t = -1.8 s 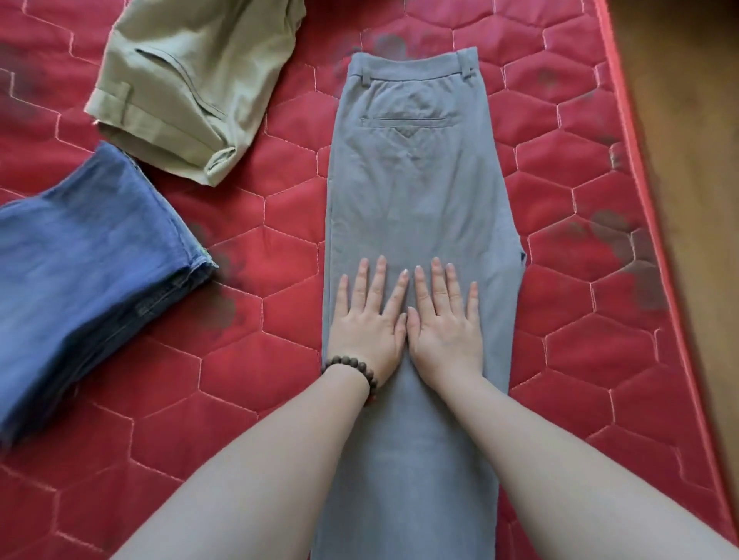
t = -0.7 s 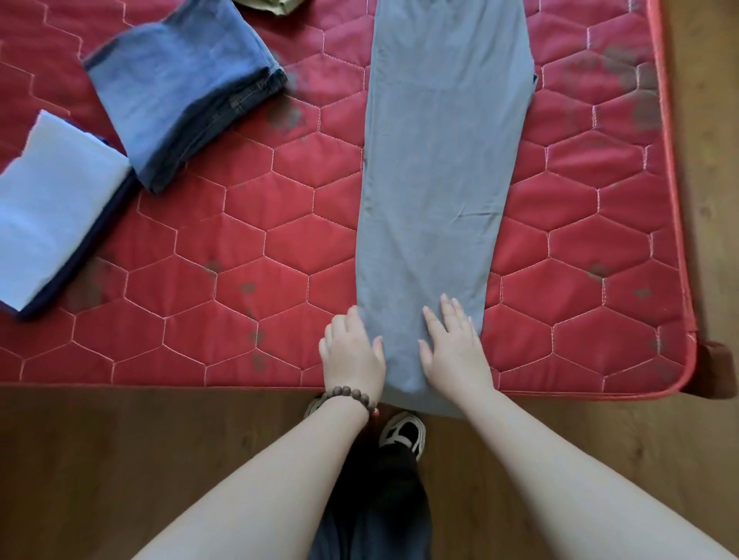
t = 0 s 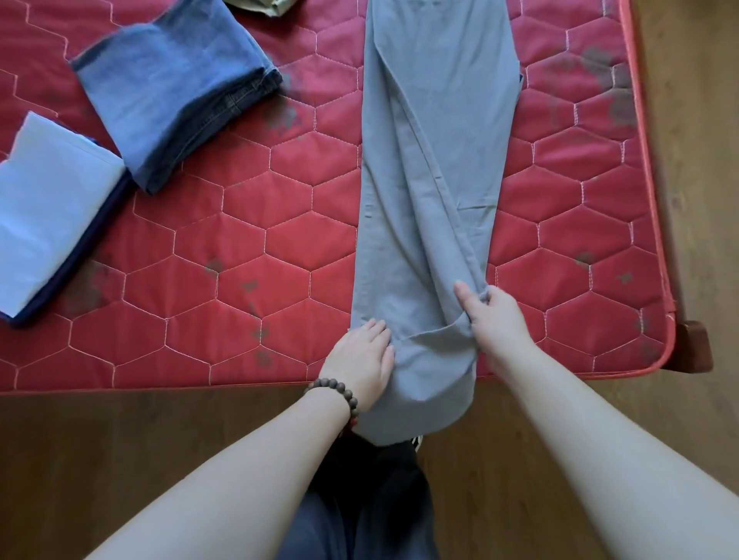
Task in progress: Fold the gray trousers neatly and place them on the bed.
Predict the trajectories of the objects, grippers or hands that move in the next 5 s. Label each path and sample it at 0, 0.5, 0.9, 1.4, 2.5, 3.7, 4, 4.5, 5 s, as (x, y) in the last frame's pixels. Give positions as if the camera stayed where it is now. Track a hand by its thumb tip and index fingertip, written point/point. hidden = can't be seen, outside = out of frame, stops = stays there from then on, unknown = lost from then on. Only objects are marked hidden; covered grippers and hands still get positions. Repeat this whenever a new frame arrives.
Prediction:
gray trousers: (433, 167) (443, 166) (441, 177) (440, 187) (436, 187) (442, 173) stops
left hand: (394, 342)/(389, 331) (390, 363)/(391, 317) (371, 358)/(354, 310) (346, 395)/(350, 398) (365, 322)/(354, 315) (385, 248)/(376, 213) (388, 251)/(374, 214) (395, 254)/(375, 212) (393, 258)/(378, 219)
right hand: (456, 284)/(463, 306) (597, 251)/(600, 223) (444, 351)/(469, 323) (463, 360)/(462, 367) (462, 338)/(472, 340) (393, 245)/(389, 221) (387, 216)/(392, 187) (442, 284)/(450, 260) (574, 252)/(561, 240)

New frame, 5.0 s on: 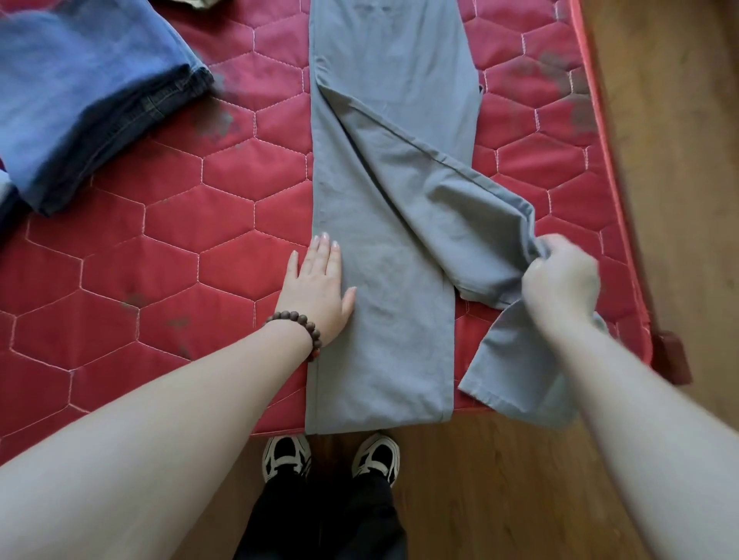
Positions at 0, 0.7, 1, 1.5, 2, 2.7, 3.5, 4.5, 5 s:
gray trousers: (398, 179) (397, 182) (396, 183) (394, 189) (391, 195) (389, 201) (390, 183) (393, 180) (390, 203)
left hand: (352, 281)/(333, 236) (337, 359)/(343, 379) (350, 380)/(338, 400) (318, 400)/(315, 405) (307, 322)/(309, 333) (322, 377)/(317, 360) (364, 246)/(344, 205) (358, 249)/(334, 212) (320, 350)/(342, 318)
right hand: (548, 268)/(533, 254) (446, 356)/(469, 336) (437, 385)/(444, 407) (435, 412)/(431, 410) (439, 338)/(437, 358) (434, 386)/(437, 366) (413, 243)/(431, 211) (390, 216)/(406, 181) (438, 353)/(431, 315)

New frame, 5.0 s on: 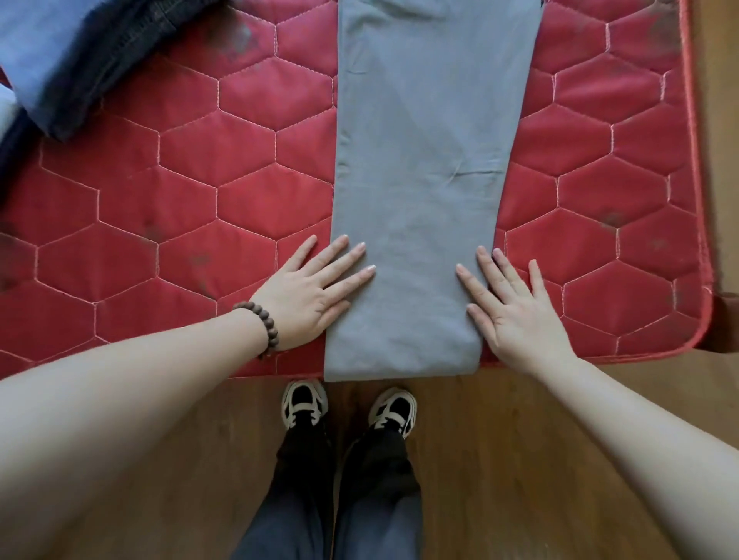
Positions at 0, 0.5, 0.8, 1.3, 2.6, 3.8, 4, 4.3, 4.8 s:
gray trousers: (427, 133) (426, 135) (425, 140) (428, 138) (428, 55) (430, 16) outside outside outside
left hand: (344, 295)/(368, 263) (325, 350)/(371, 317) (321, 367)/(377, 330) (354, 271)/(352, 285) (379, 82)/(362, 96) outside/(376, 5) outside outside (344, 22)/(371, 58)
right hand: (470, 304)/(464, 264) (485, 348)/(434, 324) (467, 372)/(419, 368) (458, 233)/(440, 236) (464, 107)/(466, 112) outside/(479, 32) outside outside (483, 62)/(475, 93)

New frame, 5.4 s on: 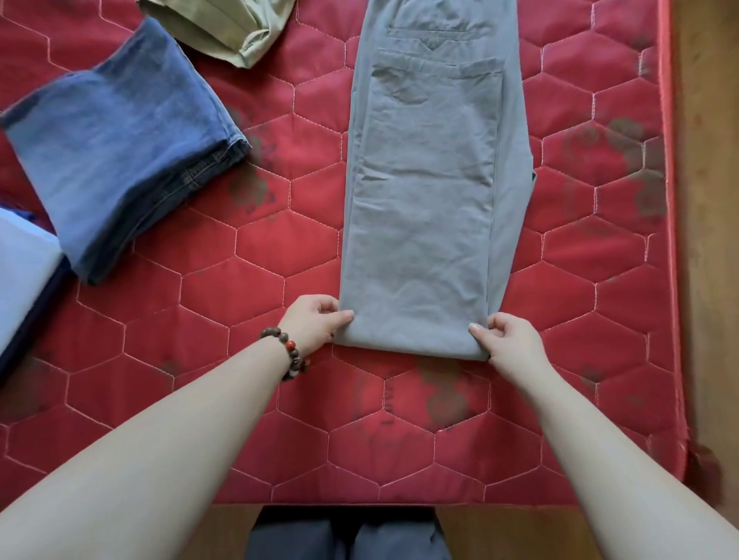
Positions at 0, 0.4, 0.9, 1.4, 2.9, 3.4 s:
gray trousers: (433, 167) (432, 174) (436, 166) (430, 182) (431, 176) (431, 173)
left hand: (350, 315)/(347, 322) (393, 328)/(403, 297) (408, 297)/(391, 254) (423, 144)/(421, 106) (390, 346)/(387, 286) (321, 258)/(350, 229)
right hand: (469, 327)/(482, 341) (412, 315)/(408, 279) (443, 273)/(452, 235) (429, 143)/(435, 107) (418, 328)/(420, 287) (538, 268)/(518, 225)

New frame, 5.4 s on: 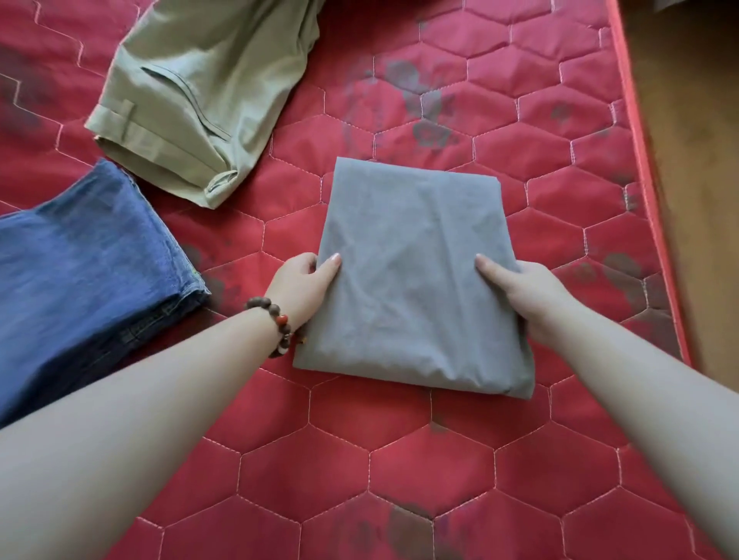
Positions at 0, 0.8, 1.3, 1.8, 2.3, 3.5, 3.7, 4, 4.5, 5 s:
gray trousers: (416, 277) (413, 285) (413, 280) (415, 291) (413, 294) (416, 304) (392, 326) (338, 370) (198, 455) (197, 462)
folded blue jeans: (81, 277) (81, 277) (81, 277) (81, 277) (81, 277) (81, 277) (81, 277) (81, 277) (81, 277) (98, 283)
left hand: (337, 253)/(328, 280) (318, 299)/(305, 331) (393, 328)/(388, 291) (405, 311)/(390, 257) (395, 308)/(368, 261) (392, 317)/(375, 272) (395, 442)/(385, 371) (285, 439)/(308, 401) outside/(125, 489) outside
right hand: (470, 260)/(467, 273) (497, 324)/(511, 362) (401, 332)/(401, 293) (445, 233)/(446, 199) (360, 248)/(339, 228) (424, 226)/(419, 193) (431, 251)/(433, 218) (409, 314)/(428, 280) (281, 425)/(308, 379) (108, 266)/(118, 217)

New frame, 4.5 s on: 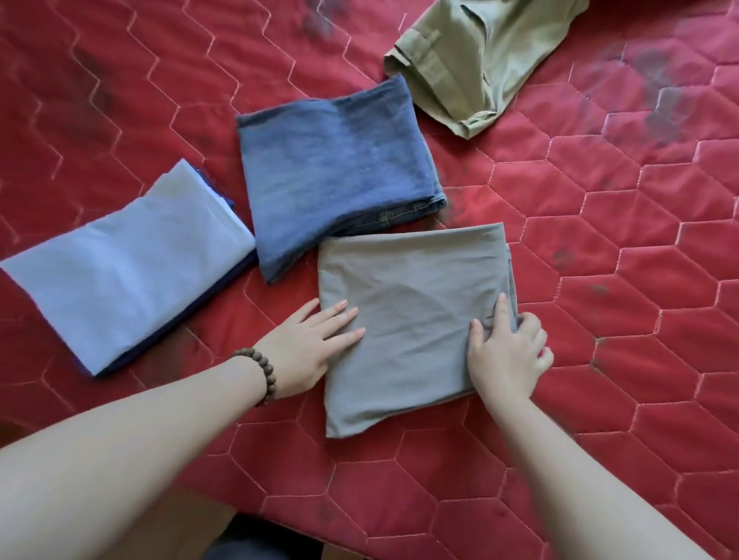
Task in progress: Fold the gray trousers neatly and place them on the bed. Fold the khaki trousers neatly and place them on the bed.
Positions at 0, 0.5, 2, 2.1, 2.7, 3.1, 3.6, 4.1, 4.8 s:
gray trousers: (413, 321) (411, 325) (420, 408) (423, 404) (365, 221) (370, 242) (370, 242) (370, 242) hidden
folded blue jeans: (335, 167) (335, 172) (419, 311) (415, 300) (298, 124) (302, 121) (291, 107) (318, 78) hidden
khaki trousers: (485, 52) (485, 52) (485, 52) (485, 52) (485, 52) (485, 52) (485, 52) outside outside
left hand: (318, 355)/(355, 326) (275, 198)/(268, 157) (361, 317)/(346, 274) (360, 311)/(343, 268) (281, 185)/(242, 155) (343, 243)/(332, 196) (353, 171)/(329, 138) (414, 165)/(360, 112) (556, 102)/(507, 18)
right hand: (477, 322)/(506, 296) (391, 160)/(406, 124) (478, 307)/(504, 255) (481, 299)/(504, 244) (396, 120)/(408, 62) (316, 166)/(309, 137) (361, 127)/(361, 93) (461, 120)/(462, 96) outside/(737, 59)

